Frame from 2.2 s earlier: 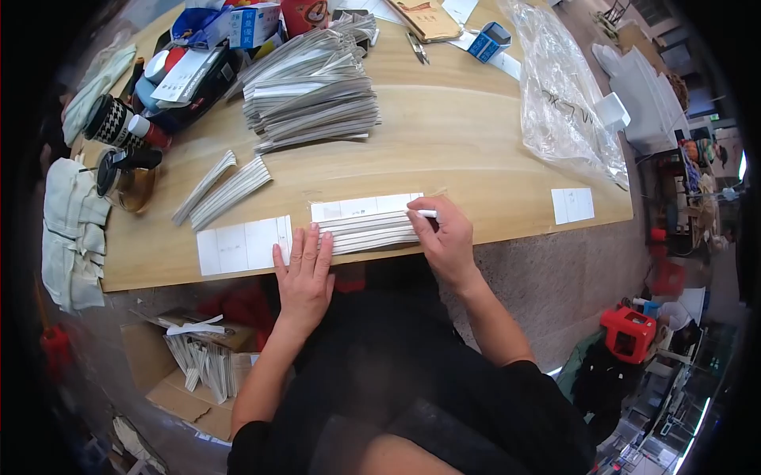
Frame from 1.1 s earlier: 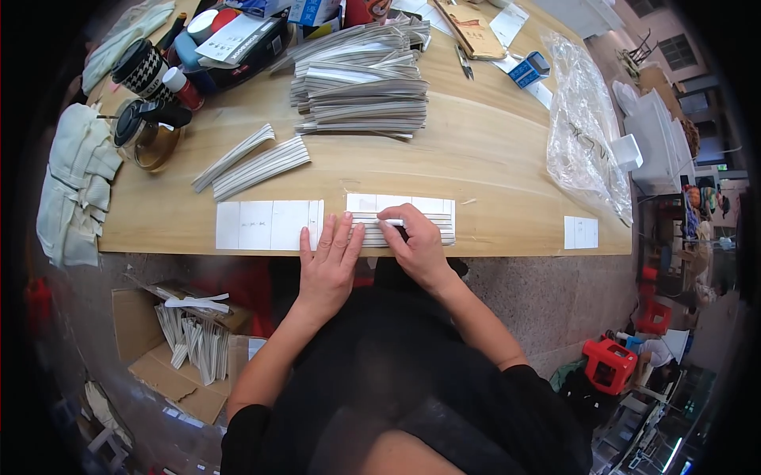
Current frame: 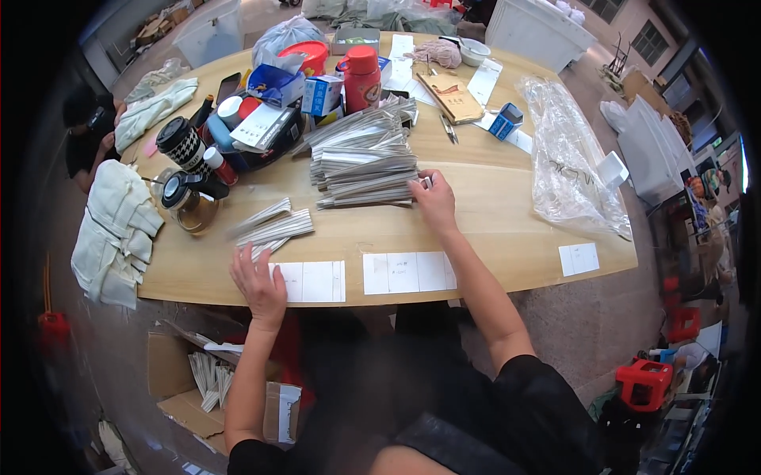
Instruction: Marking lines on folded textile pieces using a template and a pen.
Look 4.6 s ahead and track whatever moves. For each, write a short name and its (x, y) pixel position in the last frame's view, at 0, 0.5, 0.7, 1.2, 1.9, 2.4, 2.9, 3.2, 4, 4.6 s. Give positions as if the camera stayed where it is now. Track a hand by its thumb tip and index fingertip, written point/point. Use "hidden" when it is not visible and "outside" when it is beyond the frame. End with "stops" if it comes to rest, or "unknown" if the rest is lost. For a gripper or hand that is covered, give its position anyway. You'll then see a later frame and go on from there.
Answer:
white marking pen: (424, 182) (448, 216) (454, 284) (447, 286) (452, 288) (465, 282) (453, 277) (449, 274) (428, 276) (438, 258)
bunch of folded white fabric strips: (371, 196) (395, 205) (419, 274) (410, 284) (417, 279) (408, 283) stops
left hand: (274, 269)/(265, 250) (388, 255)/(395, 222) (404, 286)/(410, 267) (373, 288)/(358, 291) (380, 285)/(390, 270) (429, 315)/(442, 282) (430, 312)/(442, 281) (427, 313)/(439, 283) (387, 315)/(388, 286) (388, 313)/(389, 286)
right hand: (413, 181)/(419, 178) (435, 210)/(436, 208) (432, 277)/(433, 270) (442, 282)/(444, 276) (447, 284)/(448, 275) (460, 269)/(455, 269) (448, 278)/(449, 271) (443, 274)/(446, 269) (421, 279)/(421, 272) (425, 258)/(424, 257)

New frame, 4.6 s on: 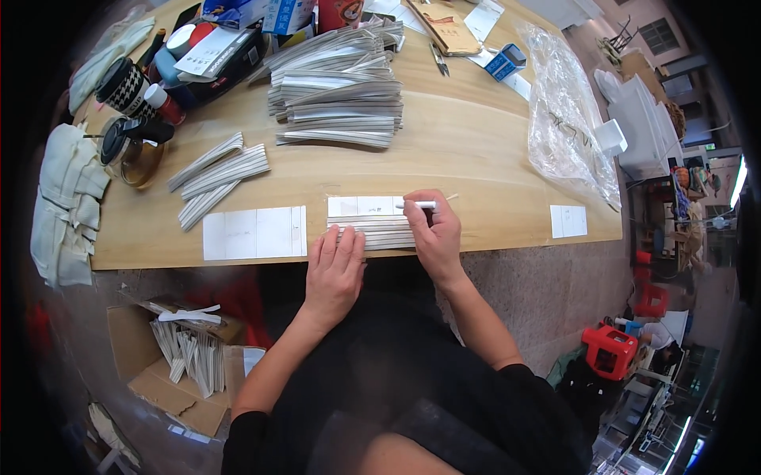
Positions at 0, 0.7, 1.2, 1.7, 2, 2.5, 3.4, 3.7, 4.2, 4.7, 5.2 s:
white marking pen: (420, 205) (369, 214) (409, 218) (468, 181) (459, 191) (459, 180) (393, 129) (392, 201) (422, 238) (433, 243) (436, 244)
bunch of folded white fabric strips: (378, 233) (380, 231) (379, 232) (386, 229) (347, 232) (234, 199) hidden hidden hidden hidden hidden
bunch of folded white fabric strips: hidden hidden hidden hidden hidden hidden (336, 121) (346, 168) (369, 228) (376, 228) (371, 232)
bunch of folded white fabric strips: hidden hidden hidden hidden hidden hidden (327, 135) (329, 144) (332, 163) stops
left hand: (358, 265)/(360, 236) (359, 259)/(360, 235) (356, 263)/(362, 234) (362, 248)/(363, 229) (321, 225)/(318, 226) (288, 242)/(281, 228) (244, 189)/(239, 194) (355, 198)/(371, 161) (329, 224)/(325, 229) (330, 217)/(331, 208) (398, 270)/(411, 226)
right hand: (405, 205)/(404, 203) (360, 220)/(365, 215) (401, 217)/(403, 213) (460, 174)/(455, 180) (452, 187)/(452, 189) (449, 177)/(448, 178) (382, 131)/(388, 129) (378, 191)/(383, 184) (415, 228)/(417, 228) (425, 232)/(425, 224) (427, 234)/(426, 224)

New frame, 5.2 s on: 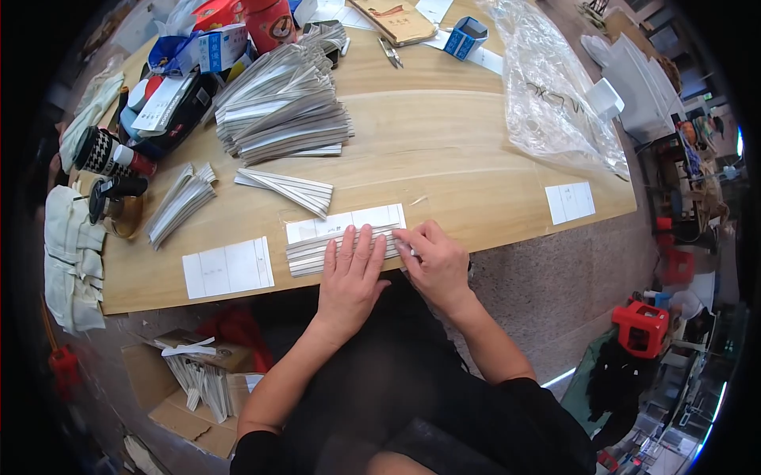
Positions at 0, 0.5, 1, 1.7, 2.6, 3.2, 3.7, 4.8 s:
white marking pen: (414, 253) (429, 242) (412, 233) (413, 221) (351, 230) (335, 229) (326, 196) hidden
bunch of folded white fabric strips: (342, 251) (346, 247) (347, 249) (354, 246) (347, 247) (351, 246) (222, 220) hidden
bunch of folded white fabric strips: (287, 189) (287, 189) (287, 189) (287, 189) (287, 189) (287, 189) (282, 186) (358, 245)
left hand: (382, 285)/(383, 238) (383, 282)/(394, 241) (381, 277)/(394, 241) (328, 289)/(326, 254) (326, 283)/(328, 253) (333, 286)/(328, 253) (207, 244)/(201, 247) (345, 259)/(352, 247)
right hand: (402, 243)/(398, 232) (423, 217)/(410, 221) (404, 233)/(404, 227) (396, 221)/(397, 218) (340, 234)/(340, 229) (327, 235)/(332, 230) (317, 203)/(318, 186) (401, 247)/(389, 239)

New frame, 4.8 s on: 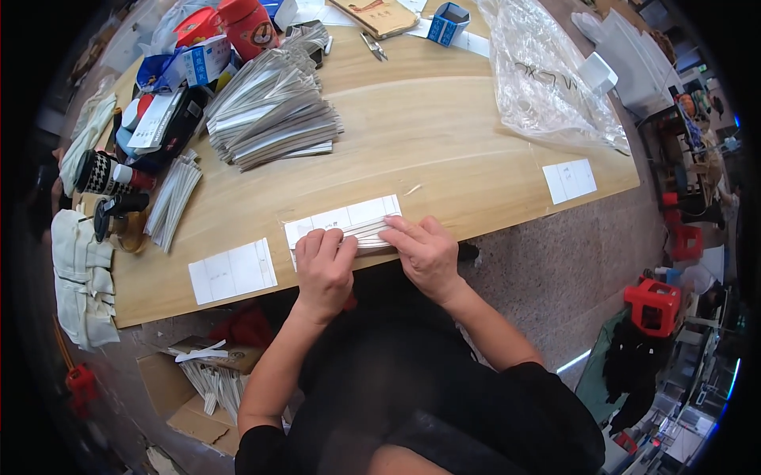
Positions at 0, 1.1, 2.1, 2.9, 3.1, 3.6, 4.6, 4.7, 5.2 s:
white marking pen: hidden hidden (422, 233) (400, 219) (402, 218) (376, 229) (335, 240) (332, 228) (376, 152)
bunch of folded white fabric strips: (356, 239) (343, 242) (348, 242) (344, 245) (352, 241) (347, 244) (347, 245) (345, 244) (226, 208)
left hand: (345, 254)/(351, 241) (382, 273)/(378, 238) (380, 263)/(387, 232) (377, 273)/(377, 237) (336, 288)/(321, 249) (330, 283)/(322, 250) (333, 280)/(324, 250) (334, 280)/(322, 250) (212, 240)/(203, 236)
right hand: (400, 238)/(386, 231) (398, 243)/(383, 231) (411, 206)/(410, 223) (390, 221)/(396, 217) (391, 219)/(399, 215) (368, 233)/(367, 225) (329, 241)/(329, 234) (327, 236)/(330, 230) (361, 158)/(351, 151)

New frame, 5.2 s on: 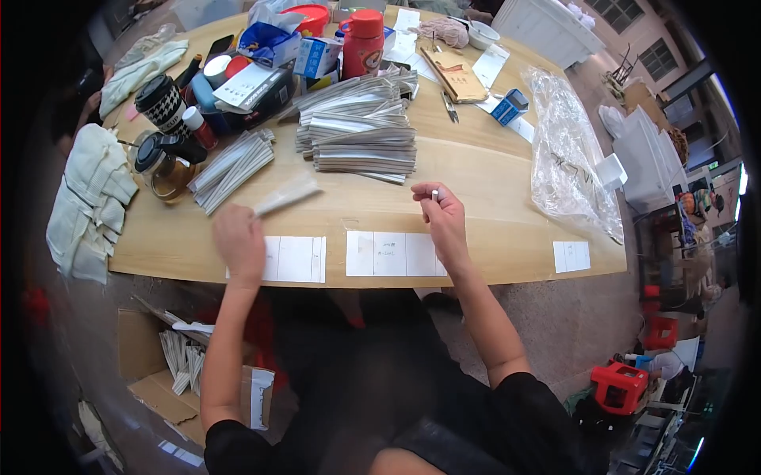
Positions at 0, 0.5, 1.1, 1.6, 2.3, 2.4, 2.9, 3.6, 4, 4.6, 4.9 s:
white marking pen: (435, 196) (424, 233) (442, 277) (441, 269) (447, 258) (455, 255) (444, 260) (426, 254) (412, 252) (390, 254) (383, 239)
bunch of folded white fabric strips: hidden (374, 195) (396, 254) (392, 262) stops
left hand: (256, 223)/(249, 215) (335, 253)/(353, 232) (387, 277)/(401, 263) (411, 290)/(421, 264) (417, 300)/(431, 262) (417, 300)/(431, 262) (418, 300)/(432, 264) (368, 302)/(370, 261) (369, 301)/(371, 261) (373, 300)/(374, 262) (376, 298)/(372, 262)
right hand: (422, 197)/(414, 189) (415, 225)/(413, 220) (444, 271)/(440, 261) (445, 271)/(440, 263) (455, 247)/(444, 251) (452, 252)/(444, 251) (439, 258)/(439, 253) (417, 254)/(415, 250) (405, 252)/(410, 249) (383, 255)/(384, 249) (375, 241)/(380, 239)

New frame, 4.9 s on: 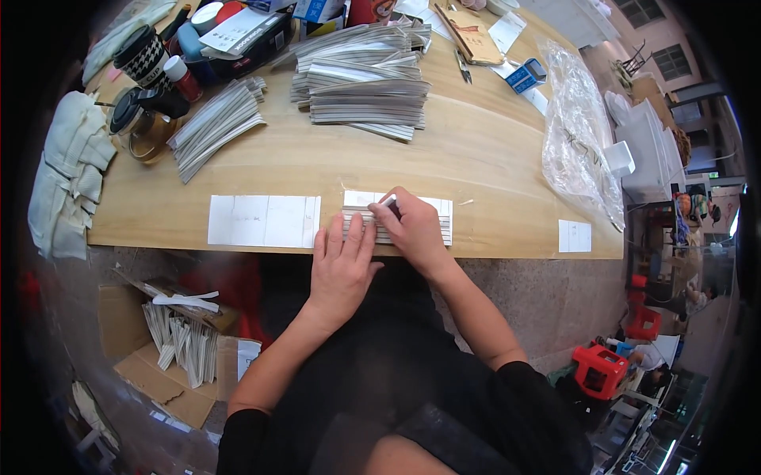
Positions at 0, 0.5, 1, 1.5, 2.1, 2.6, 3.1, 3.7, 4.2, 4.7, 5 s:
white marking pen: (385, 202) (437, 157) (436, 139) (438, 251) (440, 253) (443, 255) (443, 254) (464, 242) (448, 231) (446, 229) (451, 223)
bunch of folded white fabric strips: (395, 228) (262, 140) (234, 157) stops
bunch of folded white fabric strips: hidden hidden (365, 125) (393, 216) (389, 223) (390, 231) stops
left hand: (373, 265)/(372, 227) (237, 175)/(227, 162) (302, 210)/(311, 187) (347, 216)/(364, 206) (412, 256)/(421, 223) (378, 265)/(365, 208) (420, 282)/(429, 235) (417, 280)/(432, 237) (420, 275)/(435, 235) (394, 279)/(401, 230) (365, 275)/(365, 230)
right hand: (377, 204)/(382, 202) (428, 156)/(420, 153) (421, 136)/(426, 134) (441, 245)/(438, 238) (444, 247)/(440, 238) (444, 248)/(441, 239) (442, 247)/(442, 238) (470, 227)/(456, 231) (444, 231)/(444, 222) (436, 227)/(443, 223) (444, 222)/(446, 219)

